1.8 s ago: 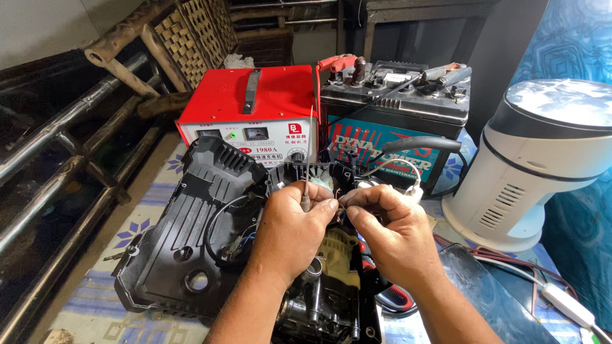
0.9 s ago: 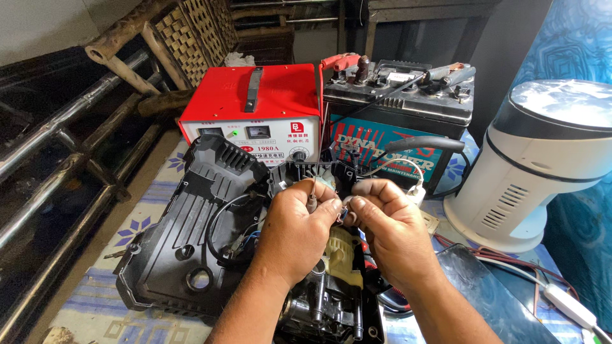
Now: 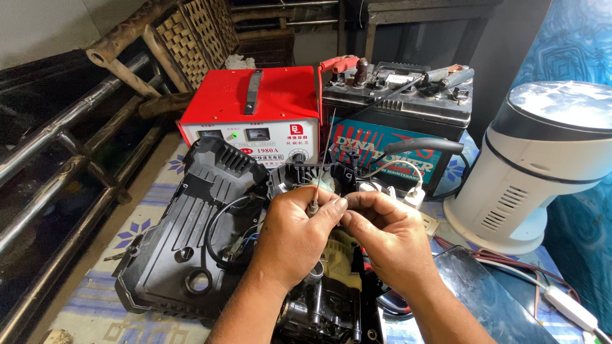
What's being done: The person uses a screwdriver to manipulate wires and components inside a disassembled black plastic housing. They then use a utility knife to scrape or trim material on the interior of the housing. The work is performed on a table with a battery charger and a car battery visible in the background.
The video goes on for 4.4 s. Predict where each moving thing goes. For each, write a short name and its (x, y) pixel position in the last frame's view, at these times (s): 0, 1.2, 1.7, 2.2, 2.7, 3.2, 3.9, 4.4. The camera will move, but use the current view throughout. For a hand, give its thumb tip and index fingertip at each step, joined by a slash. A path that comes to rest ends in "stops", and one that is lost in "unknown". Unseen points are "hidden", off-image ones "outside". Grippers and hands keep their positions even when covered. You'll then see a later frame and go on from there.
thin metal knife: (321, 174) (328, 177) (319, 175) (308, 171) (309, 173) (311, 174) (321, 172) (317, 172)
left hand: (340, 201)/(340, 213) (340, 209)/(353, 207) (333, 200)/(345, 204) (338, 196)/(337, 204) (338, 202)/(337, 211) (332, 203)/(336, 207) (333, 212)/(340, 203) (335, 200)/(336, 207)
right hand: (347, 216)/(342, 206) (350, 211)/(344, 199) (346, 215)/(343, 200) (353, 213)/(346, 198) (348, 218)/(339, 198) (351, 215)/(341, 195) (347, 216)/(333, 198) (349, 216)/(346, 209)

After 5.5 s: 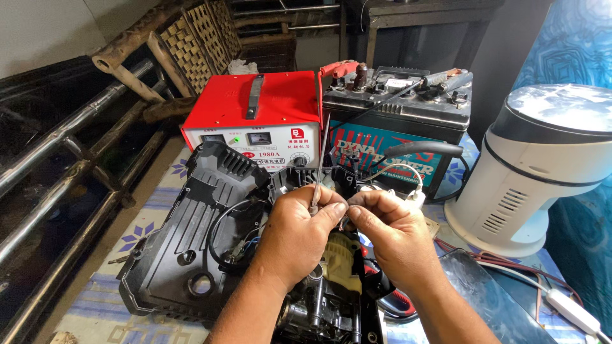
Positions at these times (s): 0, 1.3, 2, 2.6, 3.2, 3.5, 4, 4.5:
left hand: (342, 205)/(345, 212) (333, 206)/(330, 211) (338, 205)/(338, 211) (339, 202)/(339, 210) (340, 202)/(346, 209) (331, 201)/(335, 201) (344, 205)/(348, 200) (339, 202)/(338, 205)
right hand: (354, 212)/(348, 209) (351, 211)/(344, 206) (358, 208)/(357, 196) (352, 217)/(354, 205) (348, 215)/(345, 206) (351, 217)/(344, 209) (353, 215)/(354, 207) (351, 216)/(347, 212)

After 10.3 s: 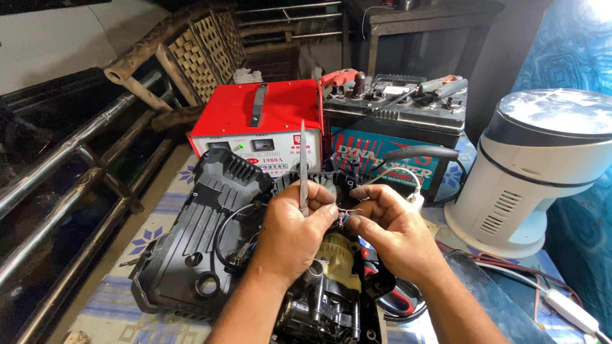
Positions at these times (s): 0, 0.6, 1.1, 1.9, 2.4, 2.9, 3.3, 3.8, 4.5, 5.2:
thin metal knife: (303, 178) (324, 163) (312, 165) (311, 169) (311, 167) (324, 170) (319, 167) (319, 166) (323, 170) (327, 171)
small component with thin wires: (343, 218) (358, 206) (349, 213) (344, 219) (346, 216) (351, 213) (348, 210) (343, 214) (347, 209) (349, 213)
left hand: (335, 207)/(332, 202) (354, 198)/(350, 188) (343, 198)/(340, 190) (340, 200)/(339, 190) (342, 199)/(340, 187) (344, 204)/(346, 193) (343, 200)/(343, 190) (337, 195)/(340, 190) (341, 201)/(342, 199) (346, 201)/(348, 202)
right hand: (354, 221)/(352, 197) (373, 206)/(366, 195) (372, 215)/(357, 211) (357, 220)/(353, 212) (358, 217)/(353, 212) (354, 214)/(354, 215) (355, 214)/(352, 208) stops

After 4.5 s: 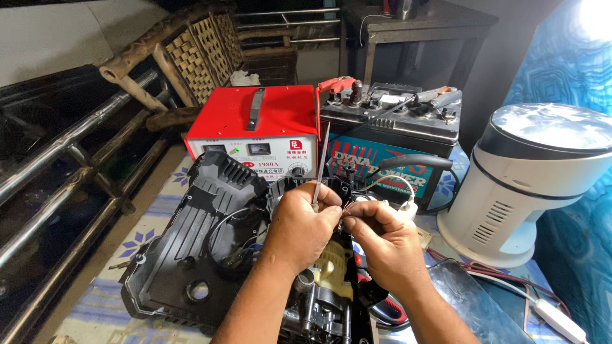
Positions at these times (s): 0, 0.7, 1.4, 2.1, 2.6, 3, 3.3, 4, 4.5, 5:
left hand: (338, 207)/(338, 206) (343, 208)/(345, 208) (342, 211)/(341, 212) (345, 213)/(345, 206) (340, 209)/(338, 213) (337, 211)/(333, 218) stops

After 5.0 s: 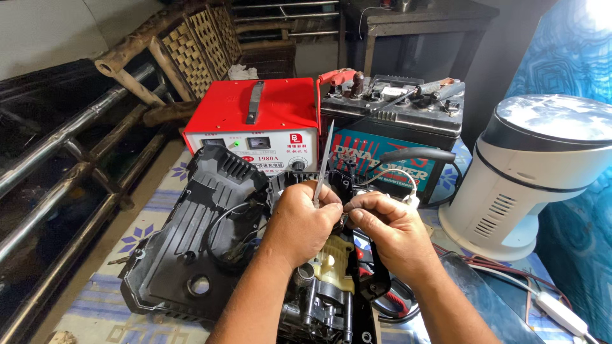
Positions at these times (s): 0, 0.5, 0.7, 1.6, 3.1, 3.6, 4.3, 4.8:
thin metal knife: (322, 171) (330, 174) (334, 176) (330, 173) (316, 165) (321, 168) (325, 171) (328, 172)
left hand: (339, 205)/(337, 210) (341, 212)/(339, 215) (343, 215)/(341, 219) (346, 211)/(344, 212) (334, 194)/(340, 195) (338, 198)/(344, 197) (343, 204)/(346, 200) (344, 205)/(350, 203)
right hand: (355, 215)/(349, 211) (354, 211)/(350, 217) (354, 210)/(349, 219) (364, 206)/(372, 201) (348, 215)/(350, 214) (346, 216)/(345, 209) (351, 216)/(350, 209) (352, 217)/(352, 211)

